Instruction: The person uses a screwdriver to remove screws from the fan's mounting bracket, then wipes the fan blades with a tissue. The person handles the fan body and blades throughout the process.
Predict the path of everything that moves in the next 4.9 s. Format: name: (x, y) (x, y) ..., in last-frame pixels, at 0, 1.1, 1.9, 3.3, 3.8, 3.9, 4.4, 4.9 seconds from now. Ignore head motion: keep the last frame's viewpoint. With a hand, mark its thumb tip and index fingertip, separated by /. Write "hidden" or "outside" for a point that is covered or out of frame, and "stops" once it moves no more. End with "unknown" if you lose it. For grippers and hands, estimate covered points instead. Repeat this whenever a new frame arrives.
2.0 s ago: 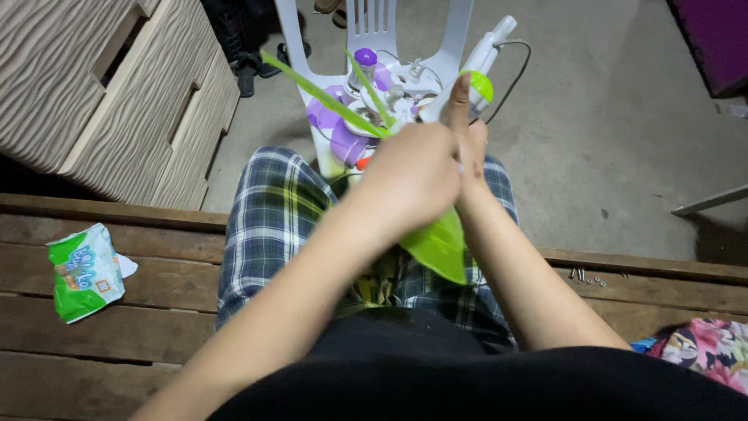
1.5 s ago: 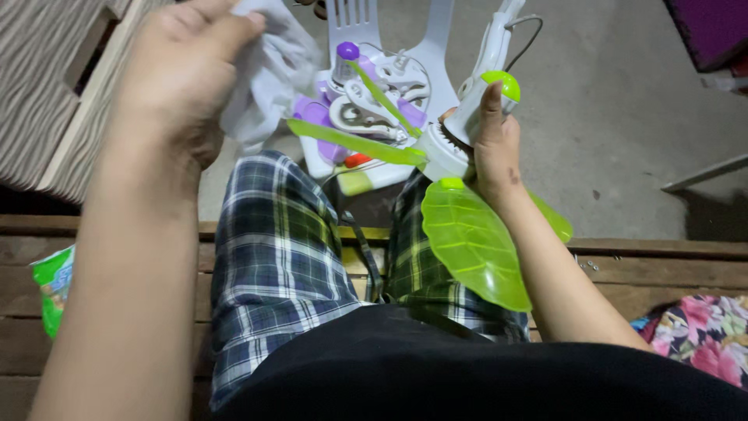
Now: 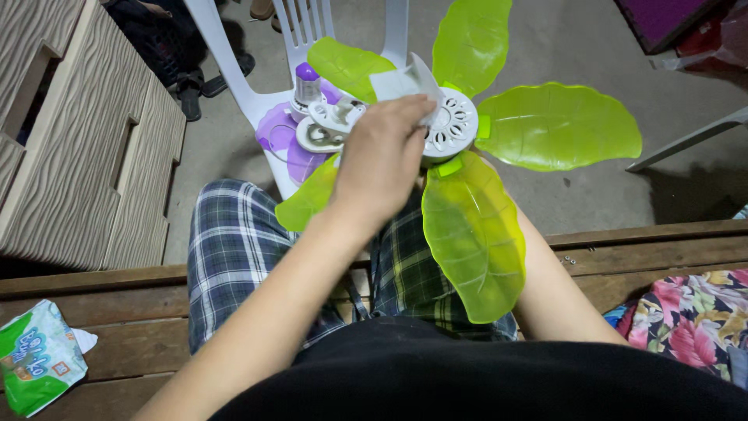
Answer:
white fan with green leaf-shaped blades: (446, 126) (433, 146) (420, 156) (426, 155) (427, 153) (430, 156) (422, 163) (422, 162)
white tissue: (407, 84) (416, 102) (392, 97) (373, 175) (426, 153) (426, 159) (406, 168) (398, 163)
left hand: (418, 127)/(428, 102) (425, 131)/(425, 114) (399, 113)/(393, 107) (386, 142)/(397, 131) (416, 156)/(422, 147) (411, 165)/(421, 153) (396, 174)/(412, 161) (375, 171)/(398, 154)
right hand: (486, 138)/(421, 155) (468, 162)/(418, 174) (455, 191)/(466, 135) (458, 187)/(450, 135) stops

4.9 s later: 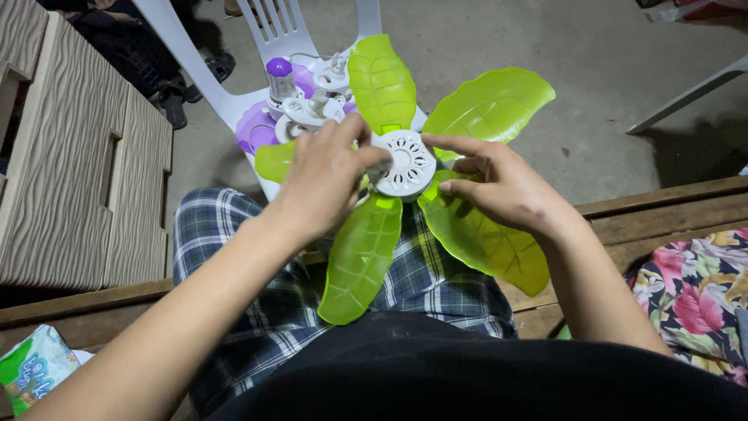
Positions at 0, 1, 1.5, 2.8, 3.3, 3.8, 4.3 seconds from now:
white fan with green leaf-shaped blades: (403, 164) (407, 158) (411, 154) (426, 118) (428, 116) (423, 117) (421, 118)
white tissue: (379, 167) (394, 171) (403, 121) (428, 144) (452, 210) (459, 213) (460, 166)
left hand: (356, 177)/(378, 159) (361, 199)/(393, 183) (375, 137)/(394, 115) (397, 198)/(437, 153) (420, 247)/(465, 205) (442, 268)/(473, 204) (487, 204)/(460, 142)
right hand: (443, 187)/(425, 135) (444, 189)/(442, 130) (447, 169)/(434, 174) (475, 145)/(461, 141) (481, 144)/(463, 137) (481, 146)/(437, 142) (474, 152)/(435, 139)

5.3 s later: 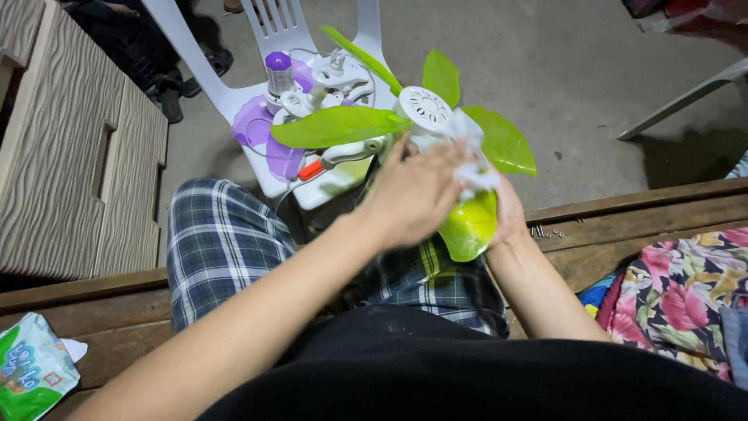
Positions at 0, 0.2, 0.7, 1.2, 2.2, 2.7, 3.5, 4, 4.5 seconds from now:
white fan with green leaf-shaped blades: (423, 113) (428, 112) (418, 115) (416, 114) (410, 115) (413, 116) (413, 129) (389, 134) (397, 130)
white tissue: (466, 154) (488, 216) (423, 201) (471, 189) (470, 206) (416, 212) (473, 183) (438, 194) (414, 188)
left hand: (459, 184)/(469, 156) (466, 257)/(489, 225) (398, 240)/(421, 202) (463, 232)/(482, 195) (469, 252)/(494, 215) (400, 245)/(413, 223) (467, 222)/(477, 183) (432, 241)/(438, 193) (409, 228)/(408, 193)
right hand: (475, 148)/(439, 135) (481, 145)/(439, 134) (474, 144)/(430, 134) (481, 147)/(442, 141) (466, 147)/(420, 140) (467, 145)/(424, 137) (479, 162)/(452, 152) (453, 166)/(417, 160) (453, 159)/(417, 152)

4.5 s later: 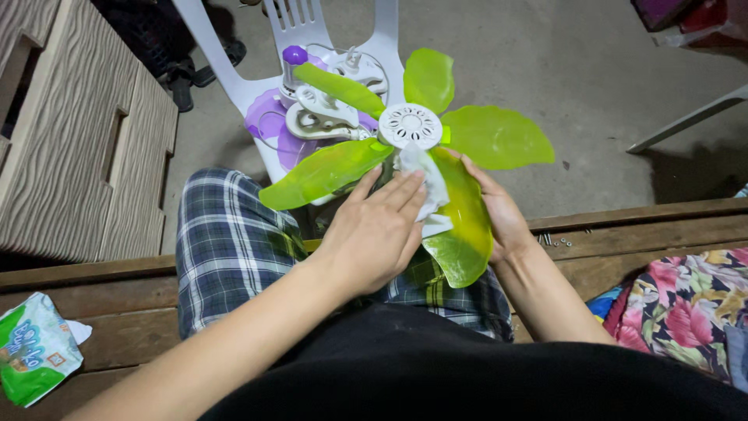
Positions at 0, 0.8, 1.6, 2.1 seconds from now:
white fan with green leaf-shaped blades: (410, 129) (433, 127) (443, 144) (449, 144)
white tissue: (427, 187) (352, 149) (362, 131) (404, 178)
left hand: (420, 227)/(420, 192) (342, 128)/(345, 157) (360, 139)/(365, 124) (406, 216)/(436, 191)
right hand: (466, 160)/(429, 152) (492, 157)/(450, 147) (471, 158)/(436, 175) (475, 163)/(444, 168)

